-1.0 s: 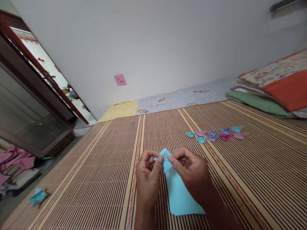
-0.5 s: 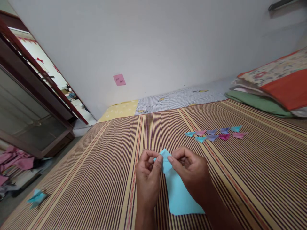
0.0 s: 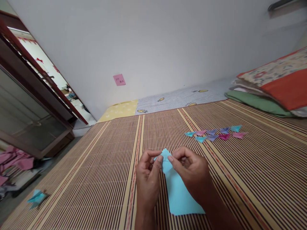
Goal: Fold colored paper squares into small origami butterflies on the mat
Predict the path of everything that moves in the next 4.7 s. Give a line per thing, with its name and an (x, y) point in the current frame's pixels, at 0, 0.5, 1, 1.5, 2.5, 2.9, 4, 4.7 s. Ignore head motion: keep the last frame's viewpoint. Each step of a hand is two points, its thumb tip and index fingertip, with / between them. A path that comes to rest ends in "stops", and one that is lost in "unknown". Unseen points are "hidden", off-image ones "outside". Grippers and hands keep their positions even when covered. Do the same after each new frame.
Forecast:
folded light blue paper: (166, 160) (166, 161) (166, 161) (164, 161) (165, 160) (171, 163) (174, 162) (167, 159)
left hand: (161, 155)/(161, 157) (162, 154)/(160, 157) (162, 154)/(160, 157) (159, 153)/(156, 156) (161, 154)/(159, 157) (169, 157)/(164, 156) (168, 156)/(168, 160) (161, 154)/(161, 160)
right hand: (170, 157)/(175, 162) (170, 157)/(175, 164) (169, 156)/(174, 160) (170, 158)/(173, 166) (169, 157)/(173, 167) (173, 154)/(174, 161) (176, 152)/(178, 160) (170, 157)/(175, 166)

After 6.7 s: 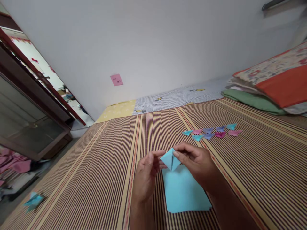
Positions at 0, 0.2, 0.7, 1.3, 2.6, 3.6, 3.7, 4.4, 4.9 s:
folded light blue paper: (171, 160) (170, 163) (171, 165) (172, 167) (157, 159) (159, 160) (160, 160) (163, 161) (164, 161)
left hand: (155, 151)/(166, 153) (165, 155)/(173, 164) (168, 157)/(172, 163) (170, 160)/(173, 169) (154, 152)/(159, 156) (160, 154)/(164, 158) (159, 154)/(165, 158) (163, 154)/(169, 158) (166, 159)/(171, 158)
right hand: (174, 152)/(172, 153) (170, 154)/(170, 156) (169, 155)/(170, 159) (169, 156)/(171, 162) (161, 163)/(158, 167) (162, 162)/(162, 168) (163, 162)/(162, 169) (166, 159)/(166, 165) (167, 160)/(169, 165)

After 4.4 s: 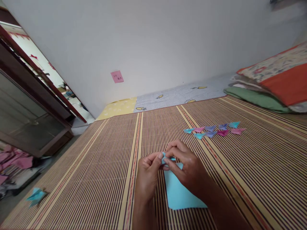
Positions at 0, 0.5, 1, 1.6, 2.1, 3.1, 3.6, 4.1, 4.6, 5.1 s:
folded light blue paper: (165, 158) (166, 159) (167, 159) (167, 160) (168, 159) (168, 154) (168, 154) (169, 158) (165, 153) (163, 152)
left hand: (165, 152)/(171, 155) (168, 156)/(173, 155) (171, 159)/(175, 155) (169, 158)/(176, 157) (170, 157)/(176, 157) (170, 155)/(169, 154) (166, 153)/(170, 153) (171, 157)/(171, 159) (164, 153)/(162, 154) (163, 152)/(161, 153)
right hand: (168, 157)/(168, 162) (169, 157)/(171, 162) (169, 157)/(172, 163) (170, 157)/(172, 162) (171, 157)/(174, 162) (174, 149)/(174, 153) (174, 150)/(174, 155) (172, 152)/(173, 157) (168, 157)/(172, 162) (168, 154)/(170, 162)

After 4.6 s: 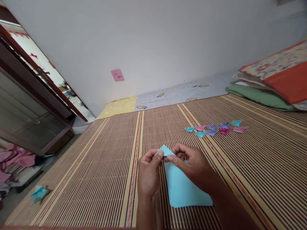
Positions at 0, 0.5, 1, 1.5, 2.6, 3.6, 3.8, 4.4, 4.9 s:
left hand: (165, 151)/(163, 152) (164, 150)/(162, 152) (161, 150)/(159, 151) (162, 150)/(161, 150) (167, 152)/(164, 153) (161, 149)/(164, 152) (160, 147)/(164, 153) (173, 153)/(172, 158) (161, 149)/(165, 157)
right hand: (169, 156)/(173, 161) (169, 153)/(171, 160) (171, 151)/(172, 160) (171, 150)/(173, 161) (169, 150)/(171, 160) (169, 150)/(169, 158) (169, 151)/(170, 160) (172, 148)/(174, 156) (172, 149)/(174, 158)

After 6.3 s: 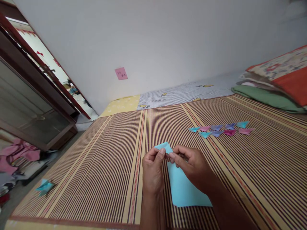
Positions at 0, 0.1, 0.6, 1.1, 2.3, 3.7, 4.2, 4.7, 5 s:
folded light blue paper: (165, 148) (165, 148) (170, 155) (171, 158) (168, 151) (165, 152) (168, 154) stops
left hand: (165, 148)/(165, 151) (163, 147)/(164, 151) (163, 147)/(167, 157) (168, 150)/(168, 156) (167, 151)/(172, 142) (166, 150)/(169, 150) (166, 148)/(172, 150) (166, 147)/(171, 150) (167, 148)/(176, 150)
right hand: (169, 153)/(172, 163) (170, 154)/(175, 163) (175, 149)/(176, 157) (173, 151)/(177, 161) (172, 145)/(173, 150) (175, 157)/(165, 154) (174, 149)/(170, 149) (173, 150)/(167, 149) (172, 150)/(167, 149)

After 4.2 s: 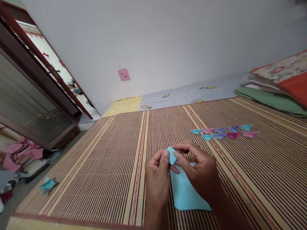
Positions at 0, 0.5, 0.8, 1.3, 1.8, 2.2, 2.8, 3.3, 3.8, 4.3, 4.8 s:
folded light blue paper: (171, 155) (172, 156) (173, 157) (175, 158) (177, 161) (170, 154) (170, 155) (168, 157) (171, 160) (171, 156) (170, 150)
left hand: (169, 149)/(175, 152) (170, 148)/(174, 151) (170, 149)/(179, 152) (169, 151)/(178, 160) (180, 155)/(182, 159) (172, 153)/(169, 153) (170, 151)/(168, 156) (163, 149)/(164, 155) (168, 152)/(167, 158) (174, 152)/(171, 161) (167, 152)/(164, 143)
right hand: (177, 151)/(173, 151) (176, 152)/(170, 151) (175, 151)/(170, 151) (177, 151)/(175, 153) (175, 152)/(173, 150) (173, 153)/(178, 162) (171, 159)/(178, 166) (168, 159)/(178, 169) (170, 156)/(180, 169) (169, 155)/(178, 166) (172, 148)/(175, 162)

